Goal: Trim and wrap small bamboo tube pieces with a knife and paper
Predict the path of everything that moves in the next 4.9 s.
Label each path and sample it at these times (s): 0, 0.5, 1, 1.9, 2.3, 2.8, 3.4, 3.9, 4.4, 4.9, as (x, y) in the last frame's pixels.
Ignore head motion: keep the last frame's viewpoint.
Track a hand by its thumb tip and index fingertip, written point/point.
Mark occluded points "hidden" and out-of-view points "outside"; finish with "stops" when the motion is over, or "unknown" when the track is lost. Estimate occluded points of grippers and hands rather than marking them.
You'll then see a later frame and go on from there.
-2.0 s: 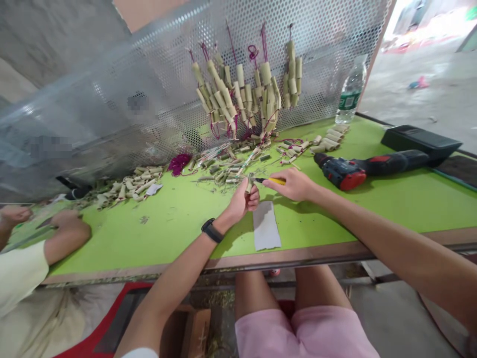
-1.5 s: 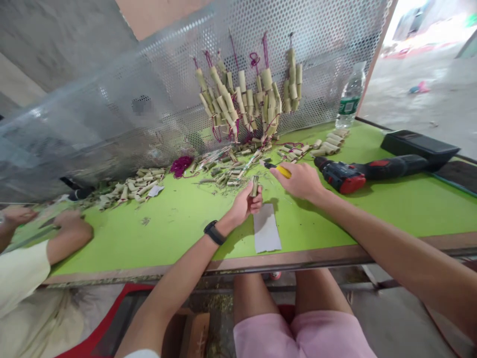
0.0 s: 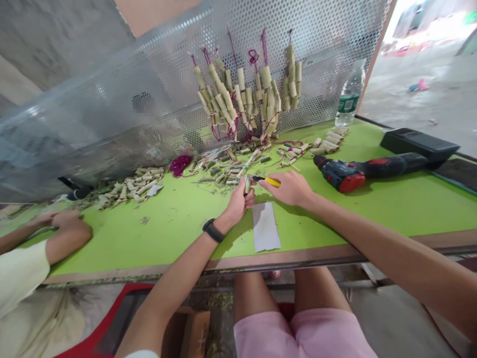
yellow and black utility knife: (271, 181) (275, 184) (271, 186) (270, 181) (270, 186) (271, 185) (270, 184) (271, 179) (277, 170) (272, 178)
short bamboo tube piece: (248, 185) (247, 183) (246, 185) (247, 184) (246, 186) (248, 188) (248, 188) (248, 185) (250, 186) (257, 189)
left hand: (246, 173)/(254, 185) (245, 173)/(251, 187) (244, 171)/(249, 187) (242, 171)/(249, 189) (242, 170)/(248, 190) (243, 172)/(250, 195) (244, 174)/(250, 192) (243, 175)/(250, 190) (247, 173)/(253, 191) (259, 180)/(257, 200)
right hand: (259, 181)/(276, 191) (264, 167)/(266, 189) (259, 187)/(271, 194) (259, 181)/(272, 192) (258, 186)/(271, 195) (259, 187)/(276, 194) (261, 184)/(274, 192) (260, 181)/(272, 183) (261, 168)/(276, 179) (257, 180)/(275, 186)

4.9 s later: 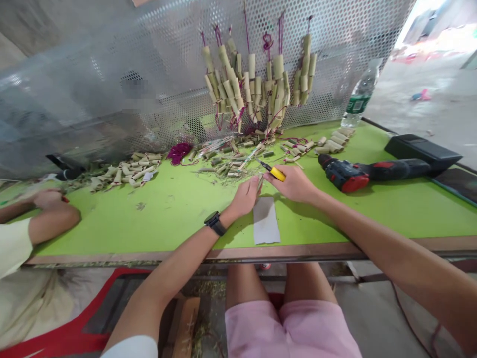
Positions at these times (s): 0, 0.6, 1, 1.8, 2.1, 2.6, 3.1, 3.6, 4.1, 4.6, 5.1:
yellow and black utility knife: (276, 173) (281, 170) (279, 170) (273, 180) (273, 180) (294, 157) (272, 180) (274, 177) (271, 181) stops
short bamboo tube piece: (260, 183) (259, 185) (250, 179) (249, 181) (249, 181) (255, 184) (247, 180) stops
left hand: (262, 174)/(259, 193) (260, 170)/(264, 190) (250, 173)/(257, 178) (245, 169)/(252, 183) (246, 166)/(251, 183) (251, 171)/(256, 187) (242, 169)/(249, 182) (246, 170)/(253, 185) (243, 163)/(249, 181) (244, 162)/(251, 188) unknown
right hand: (261, 173)/(278, 181) (268, 172)/(281, 181) (270, 173)/(277, 177) (264, 181)/(274, 189) (265, 181)/(275, 189) (282, 157)/(287, 163) (263, 180)/(270, 188) (266, 177)/(275, 184) (262, 182)/(269, 190) stops

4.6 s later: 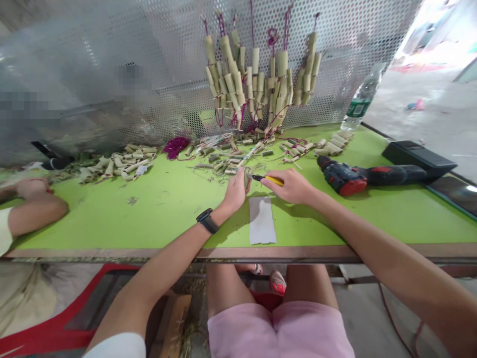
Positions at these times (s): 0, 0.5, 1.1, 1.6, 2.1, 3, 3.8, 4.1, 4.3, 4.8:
yellow and black utility knife: (271, 180) (271, 180) (273, 170) (272, 175) (272, 180) (273, 179) (268, 185) (269, 184) (276, 177) (286, 163)
right hand: (261, 180)/(268, 189) (262, 180)/(269, 187) (266, 167)/(271, 169) (261, 175)/(269, 181) (261, 181)/(271, 188) (262, 181)/(273, 190) (259, 185)/(273, 192) (258, 184)/(273, 193) (262, 178)/(275, 188) (273, 158)/(285, 172)

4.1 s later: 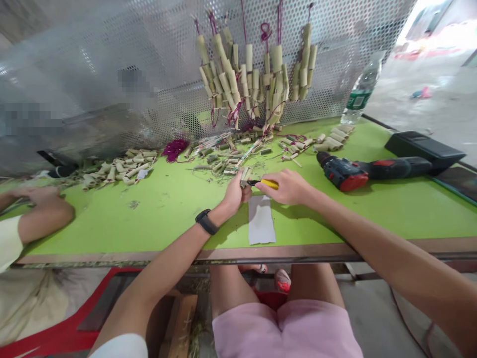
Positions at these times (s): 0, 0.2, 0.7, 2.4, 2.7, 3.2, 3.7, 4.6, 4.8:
yellow and black utility knife: (267, 183) (274, 175) (284, 160) (272, 174) (272, 175) (274, 176) (273, 176) (276, 168) (270, 175)
short bamboo tube piece: (245, 177) (247, 180) (248, 178) hidden (255, 181) (254, 184) (257, 182) (242, 173) (242, 174)
right hand: (256, 184)/(271, 191) (260, 177)/(273, 186) (270, 156)/(284, 170) (259, 179)/(270, 183) (259, 179)/(271, 183) (258, 182)/(270, 187) (266, 183)/(274, 185) (268, 172)/(270, 171) (263, 177)/(264, 176)

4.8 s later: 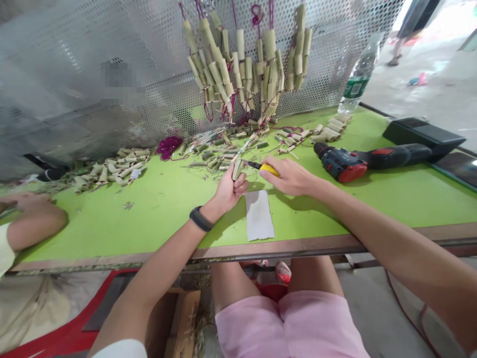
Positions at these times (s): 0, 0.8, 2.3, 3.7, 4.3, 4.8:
left hand: (234, 161)/(245, 168) (242, 156)/(249, 163) (259, 167)/(243, 160) (262, 170)/(243, 164) (259, 166)/(241, 164) (263, 172)/(242, 163)
right hand: (260, 171)/(260, 171) (259, 176)/(256, 182) (258, 176)/(255, 180) (256, 178)/(258, 184) (259, 170)/(256, 168) (253, 169)/(259, 175)

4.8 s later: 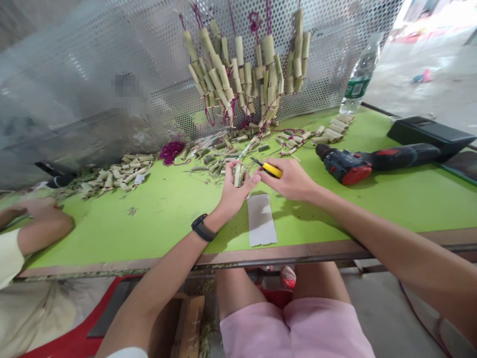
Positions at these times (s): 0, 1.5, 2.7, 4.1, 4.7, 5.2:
yellow and black utility knife: (271, 169) (268, 175) (268, 177) (264, 173) (268, 174) (266, 178)
left hand: (264, 176)/(243, 167) (256, 168)/(249, 164) (261, 174)/(246, 170) stops
right hand: (254, 173)/(260, 179) (259, 179)/(268, 184) (259, 181)/(270, 187) (258, 175)/(263, 173) (259, 177)/(267, 183) (257, 180)/(269, 187)

